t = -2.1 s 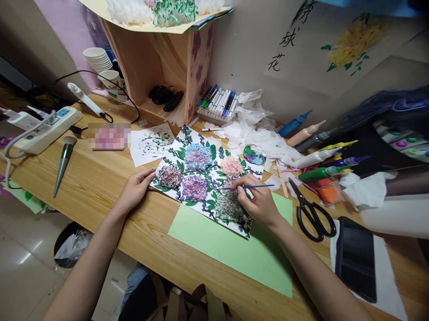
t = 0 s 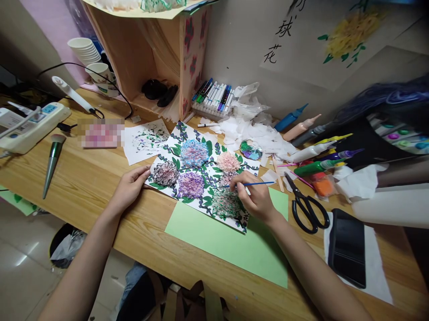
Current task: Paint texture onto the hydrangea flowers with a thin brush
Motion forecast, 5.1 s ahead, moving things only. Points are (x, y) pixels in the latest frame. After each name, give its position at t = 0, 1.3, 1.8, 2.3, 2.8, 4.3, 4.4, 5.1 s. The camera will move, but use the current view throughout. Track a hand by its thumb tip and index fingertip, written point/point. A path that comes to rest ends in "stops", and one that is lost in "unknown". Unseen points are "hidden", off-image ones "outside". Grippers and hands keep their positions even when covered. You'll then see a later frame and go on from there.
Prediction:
thin blue paintbrush: (248, 185) (254, 179) (288, 151) (293, 155) (244, 175) (287, 152) (290, 152) (245, 185)
right hand: (237, 184)/(231, 190) (245, 176)/(237, 180) (284, 149)/(273, 154) (284, 153)/(271, 158) (237, 175)/(231, 180) (281, 149)/(273, 154) (286, 149)/(275, 153) (226, 185)/(218, 176)

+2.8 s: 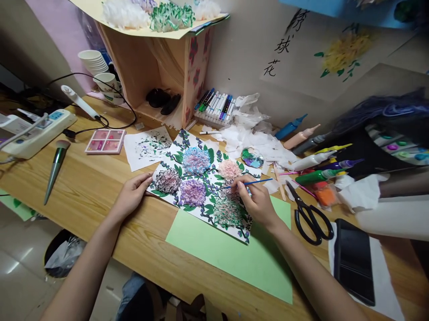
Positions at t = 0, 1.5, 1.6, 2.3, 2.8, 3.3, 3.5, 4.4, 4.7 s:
thin blue paintbrush: (247, 184) (289, 162) (292, 161) (250, 197) (172, 205) (161, 199) (159, 200) (160, 200) (204, 175)
left hand: (157, 177)/(157, 173) (154, 177)/(155, 174) (153, 177)/(155, 174) (145, 186)/(153, 175) (149, 189)/(154, 177) stops
right hand: (240, 183)/(233, 189) (283, 159)/(274, 162) (287, 159)/(277, 162) (231, 196)/(222, 186) (162, 204)/(154, 202) (154, 201)/(148, 199) (152, 201)/(147, 199) (152, 201)/(146, 199) (193, 171)/(185, 169)

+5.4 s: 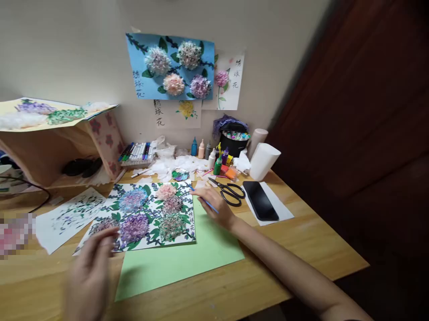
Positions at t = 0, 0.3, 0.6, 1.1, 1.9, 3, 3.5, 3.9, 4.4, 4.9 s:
thin blue paintbrush: (203, 200) (210, 204) (210, 206) (203, 209) (204, 211) (205, 210) (206, 211) (206, 210) (206, 212) (211, 213)
left hand: (120, 238)/(121, 229) (224, 215)/(219, 228) (224, 218)/(218, 229) (216, 219)/(212, 229) (215, 223)/(211, 233) (219, 224)/(214, 233) (219, 225)/(214, 234) stops
right hand: (199, 200)/(189, 194) (214, 213)/(203, 194) (214, 219)/(203, 200) (244, 195)/(249, 179) (252, 199)/(267, 190) (263, 204)/(272, 207) (272, 221)/(278, 212) (279, 226)/(272, 206) stops

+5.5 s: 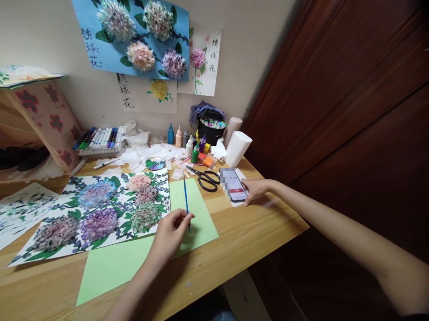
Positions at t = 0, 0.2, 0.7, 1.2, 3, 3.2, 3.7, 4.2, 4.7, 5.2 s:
thin blue paintbrush: (186, 201) (186, 203) (185, 200) (186, 201) (160, 148) (162, 150) (162, 152) (38, 233) (37, 248) (36, 249)
left hand: (194, 213)/(191, 224) (193, 213)/(190, 223) (191, 212)/(189, 222) (192, 213)/(191, 223) outside outside outside (8, 227)/(17, 242) (33, 234)/(36, 246) (40, 232)/(28, 253)
right hand: (246, 206)/(245, 189) (245, 206)/(245, 190) (225, 185)/(240, 179) (225, 184)/(239, 179) (155, 146)/(159, 156) (157, 149)/(160, 157) (160, 149)/(162, 155) (34, 240)/(19, 247) (40, 253)/(19, 261) (35, 255)/(20, 262)

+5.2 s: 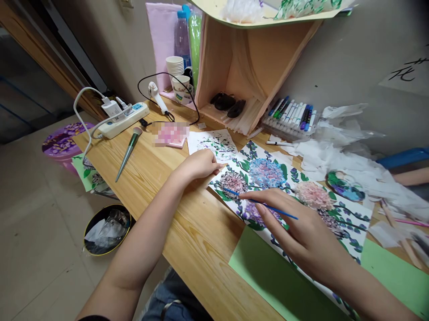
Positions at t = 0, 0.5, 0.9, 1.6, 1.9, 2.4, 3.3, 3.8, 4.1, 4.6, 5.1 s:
thin blue paintbrush: (259, 202) (260, 201) (260, 203) (322, 209) (303, 211) (293, 209) (296, 208) (299, 215) (295, 211) (292, 211) (359, 200)
right hand: (258, 208)/(241, 199) (260, 208)/(241, 198) (260, 209)/(243, 199) (312, 207)/(293, 210) (299, 211)/(284, 213) (291, 209)/(279, 211) (293, 209)/(282, 212) (295, 216)/(281, 217) (290, 211)/(277, 210) (288, 212)/(274, 211) (355, 197)/(328, 197)

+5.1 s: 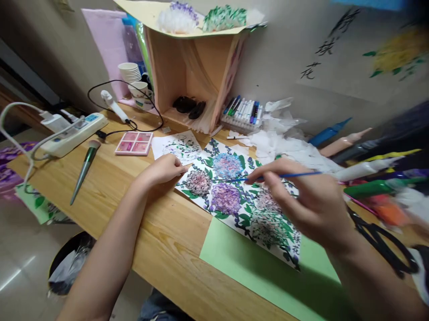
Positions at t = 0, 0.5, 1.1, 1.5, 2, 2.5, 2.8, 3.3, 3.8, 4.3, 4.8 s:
thin blue paintbrush: (269, 177) (318, 147) (288, 159) (238, 202) (235, 202) (245, 198) (370, 150) (340, 160) (349, 162) (345, 219) (301, 232)
left hand: (193, 169)/(174, 175) (195, 167)/(175, 171) (195, 168)/(176, 172) (193, 169)/(176, 174) (191, 169)/(177, 175) (192, 170)/(177, 175) (189, 154)/(184, 163) unknown
right hand: (266, 176)/(253, 180) (323, 138)/(317, 149) (288, 156)/(273, 161) (236, 204)/(227, 205) (233, 203)/(225, 205) (243, 198)/(232, 199) (364, 146)/(334, 153) (345, 155)/(328, 163) (360, 161)/(344, 161) (347, 215)/(330, 221) (298, 231)/(287, 236)

